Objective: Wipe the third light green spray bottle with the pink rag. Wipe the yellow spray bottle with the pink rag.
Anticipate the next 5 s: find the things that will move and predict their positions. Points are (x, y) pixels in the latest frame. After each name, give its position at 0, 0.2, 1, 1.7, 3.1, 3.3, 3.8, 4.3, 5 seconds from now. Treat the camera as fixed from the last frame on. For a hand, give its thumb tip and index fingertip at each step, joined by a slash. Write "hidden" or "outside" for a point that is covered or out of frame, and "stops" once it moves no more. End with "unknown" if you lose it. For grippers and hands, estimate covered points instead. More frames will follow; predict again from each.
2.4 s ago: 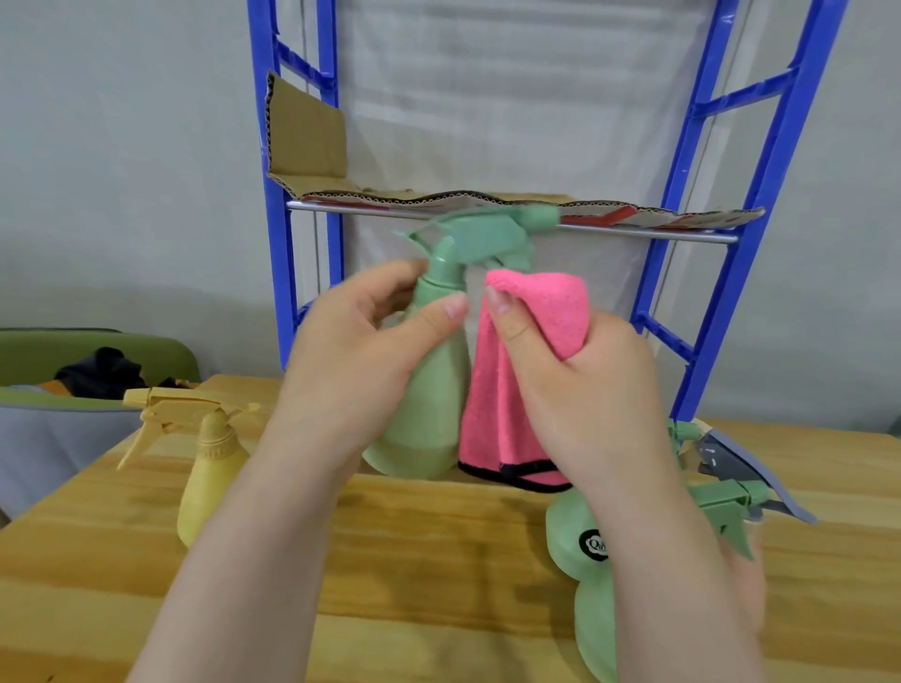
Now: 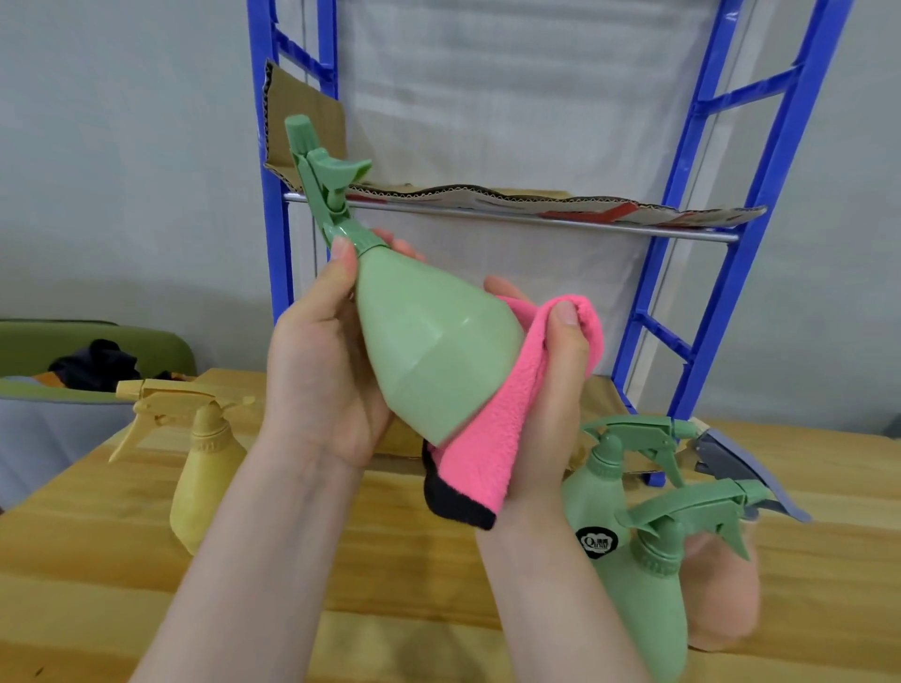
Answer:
light green spray bottle: (415, 324) (388, 316) (505, 503) (463, 550) stops
yellow spray bottle: (208, 479) (208, 479) (208, 479) (208, 479) (190, 457) (211, 440) (363, 390) (330, 390) (433, 383)
pink rag with black trim: hidden (503, 391) (623, 408) (559, 409) (414, 453) (402, 455) (403, 461) (392, 454) (420, 436)
left hand: (360, 241)/(393, 236) (327, 230)/(357, 222) (519, 451)/(518, 431) (448, 438)/(461, 409) (251, 344)/(242, 335) (302, 307)/(285, 272) (413, 287)/(413, 256) (388, 250)/(383, 219) (432, 274)/(419, 223)

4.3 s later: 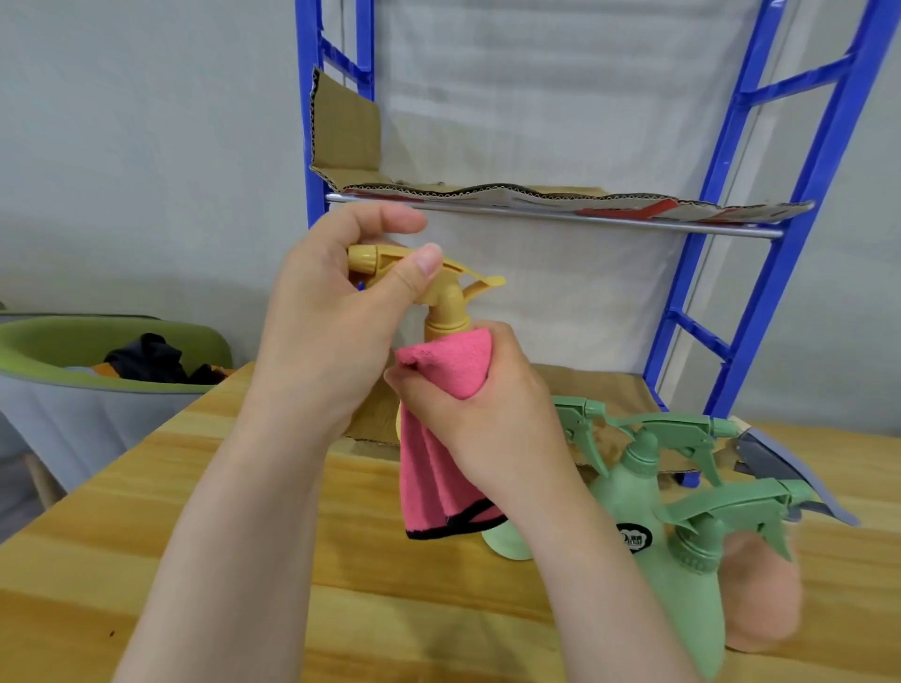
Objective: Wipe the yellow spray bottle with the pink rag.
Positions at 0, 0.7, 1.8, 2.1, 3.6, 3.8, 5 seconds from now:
yellow spray bottle: (439, 373) (490, 370) (429, 361) (410, 358) (418, 356) (422, 348) (411, 309)
pink rag with black trim: (436, 444) (465, 426) (445, 471) (452, 457) (472, 390) (462, 396) (479, 383)
left hand: (438, 248)/(434, 219) (480, 271)/(467, 223) unknown
right hand: (388, 364)/(445, 346) (447, 347)/(479, 350) (390, 386)/(397, 354) (418, 399)/(435, 365) (478, 319)/(460, 297) (464, 336)/(438, 299) (450, 358)/(467, 272)

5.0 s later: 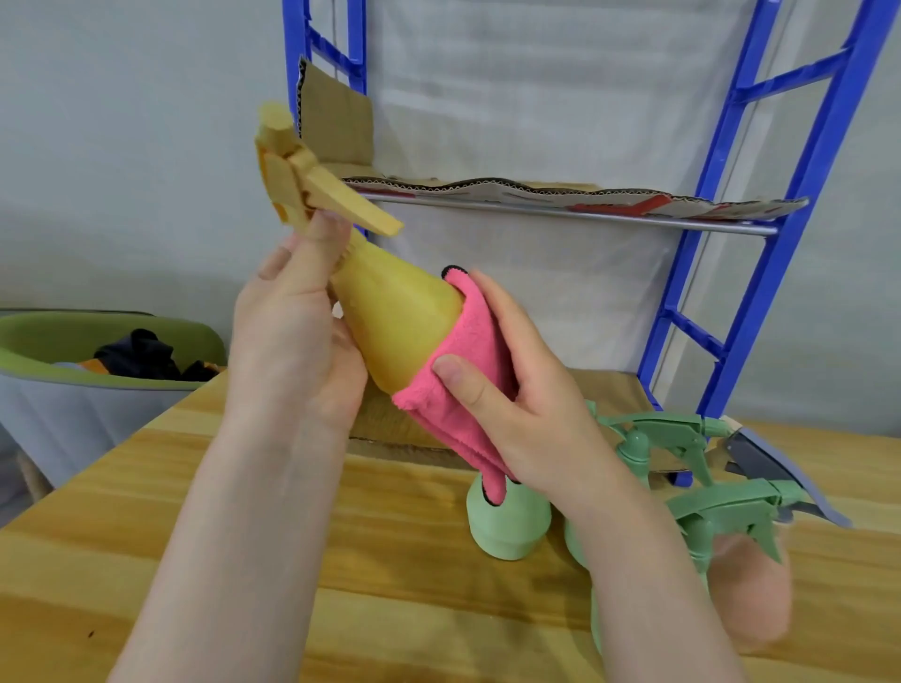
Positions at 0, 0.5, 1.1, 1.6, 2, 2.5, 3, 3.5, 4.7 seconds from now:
yellow spray bottle: (391, 303) (473, 381) (424, 407) (389, 324) (376, 297) (420, 372) (432, 396) (427, 373) (405, 338)
pink rag with black trim: (465, 380) (493, 339) (439, 393) (448, 386) (456, 365) (452, 386) (448, 395) (443, 394) (463, 407)
left hand: (343, 205)/(351, 215) (509, 288)/(499, 275) (447, 260)/(469, 241) (318, 220)/(351, 213) (249, 206)/(282, 188) (463, 246)/(461, 235) (481, 292)/(467, 294) (442, 249)/(455, 282) (331, 248)/(383, 247)
right hand: (433, 354)/(454, 267) (486, 301)/(487, 291) (424, 320)/(429, 281) (415, 351)/(427, 279) (389, 405)/(444, 250) (394, 363)/(427, 304) (401, 382)/(416, 353) (380, 403)/(424, 329) (398, 416)/(432, 324)

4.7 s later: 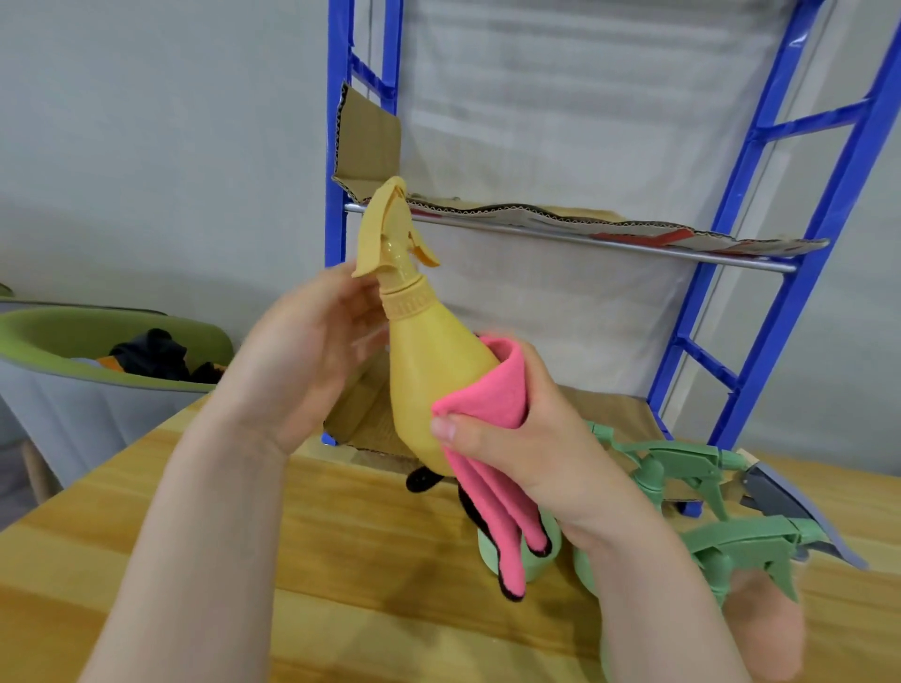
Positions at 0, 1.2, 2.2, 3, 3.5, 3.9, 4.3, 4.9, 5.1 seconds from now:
yellow spray bottle: (434, 359) (530, 350) (533, 332) (571, 356) (583, 333) (527, 308) (471, 284) (437, 320) (420, 338)
pink rag with black trim: (489, 430) (551, 369) (533, 368) (562, 376) (576, 361) (526, 366) (506, 374) (488, 405) (505, 397)
left hand: (367, 268)/(416, 269) (571, 331)/(561, 297) (547, 293)/(537, 269) (573, 360)/(591, 296) (555, 354)/(611, 284) (487, 323)/(498, 232) (397, 272)/(419, 204) (413, 248)/(413, 238) (450, 280)/(433, 239)
right hand: (427, 437)/(459, 346) (485, 344)/(546, 305) (466, 358)/(567, 290) (516, 333)/(550, 334) (518, 325)/(600, 286) (457, 347)/(576, 279) (433, 381)/(567, 272) (417, 404)/(517, 287) (463, 377)/(542, 283)

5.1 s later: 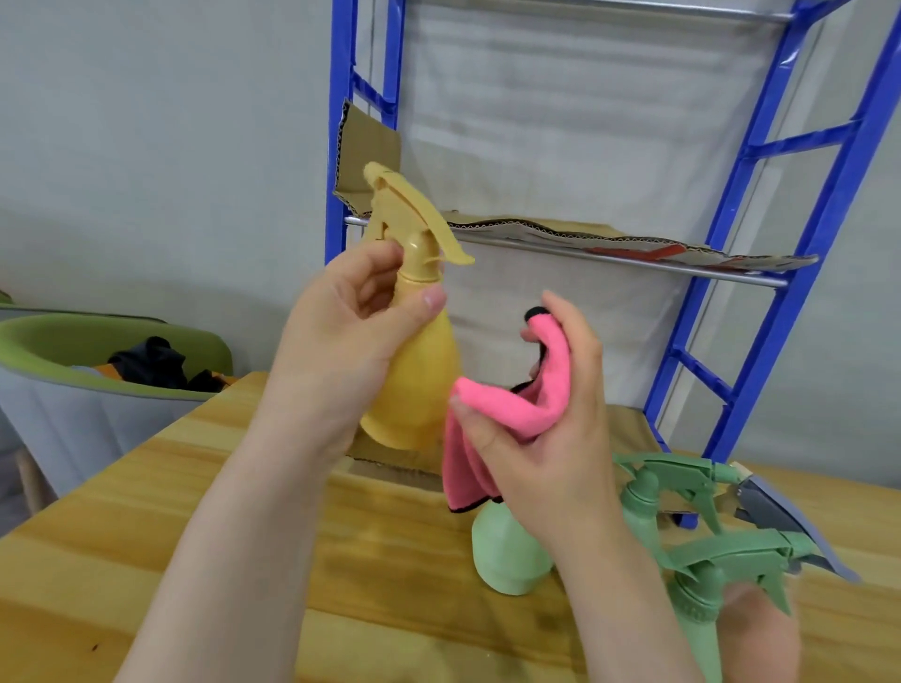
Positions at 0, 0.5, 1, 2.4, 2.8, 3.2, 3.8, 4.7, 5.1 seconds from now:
yellow spray bottle: (417, 352) (480, 363) (505, 376) (468, 406) (460, 429) (442, 442) (444, 488) (456, 467) (438, 472)
pink rag with black trim: (500, 411) (526, 405) (542, 415) (540, 440) (559, 432) (581, 405) (567, 451) (556, 429) (543, 484)
left hand: (447, 295)/(431, 255) (495, 384)/(535, 356) (531, 391)/(569, 353) (506, 363)/(524, 331) (516, 329)/(496, 343) (466, 323)/(506, 348) (535, 372)/(530, 427) (530, 334)/(554, 376) (506, 334)/(515, 353)
right hand: (459, 392)/(537, 299) (501, 351)/(574, 310) (565, 324)/(574, 376) (538, 333)/(511, 358) (569, 323)/(546, 372) (633, 302)/(606, 383) (551, 353)/(547, 363) (617, 289)/(591, 358) (592, 322)/(492, 373)

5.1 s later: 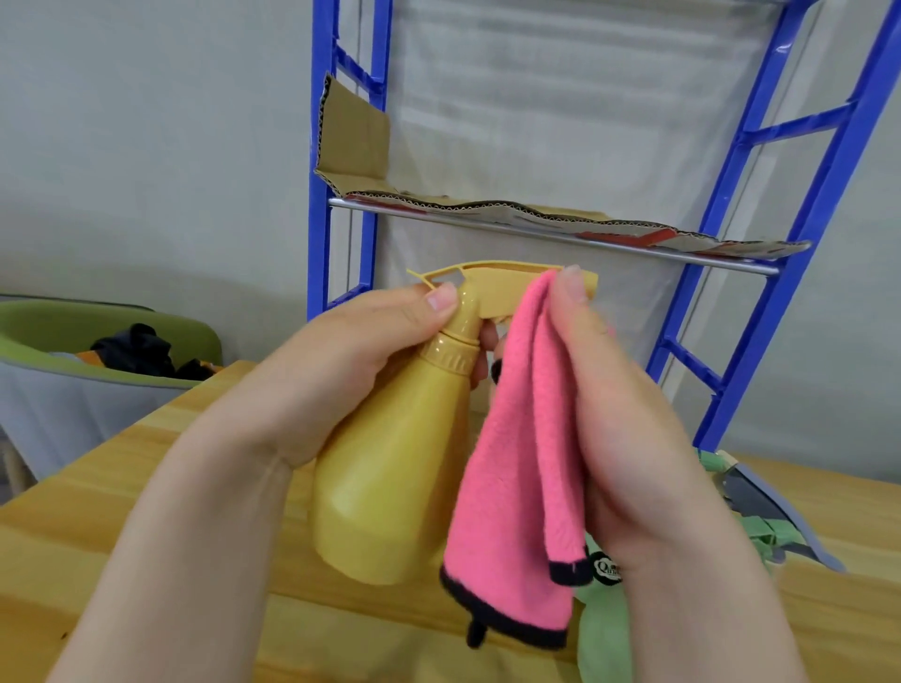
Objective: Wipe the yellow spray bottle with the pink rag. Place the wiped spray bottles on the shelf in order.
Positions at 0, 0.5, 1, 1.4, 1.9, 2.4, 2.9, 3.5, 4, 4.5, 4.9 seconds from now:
yellow spray bottle: (405, 451) (419, 439) (429, 454) (387, 468) (415, 500) (420, 496) stops
pink rag with black trim: (518, 465) (517, 456) (523, 439) (539, 491) (521, 475) (534, 504) (726, 652) outside outside outside outside
left hand: (484, 311)/(496, 333) (482, 312)/(506, 348) (503, 306)/(472, 361) (442, 383)/(432, 400) (439, 431)/(429, 435) (529, 391)/(567, 367) (732, 547)/(720, 538) outside outside outside outside
right hand: (569, 294)/(470, 351) (518, 305)/(504, 385) (508, 340)/(529, 372) (501, 379)/(526, 411) (494, 387)/(494, 388) (512, 371)/(540, 395) (744, 493)/(713, 507) outside outside outside outside

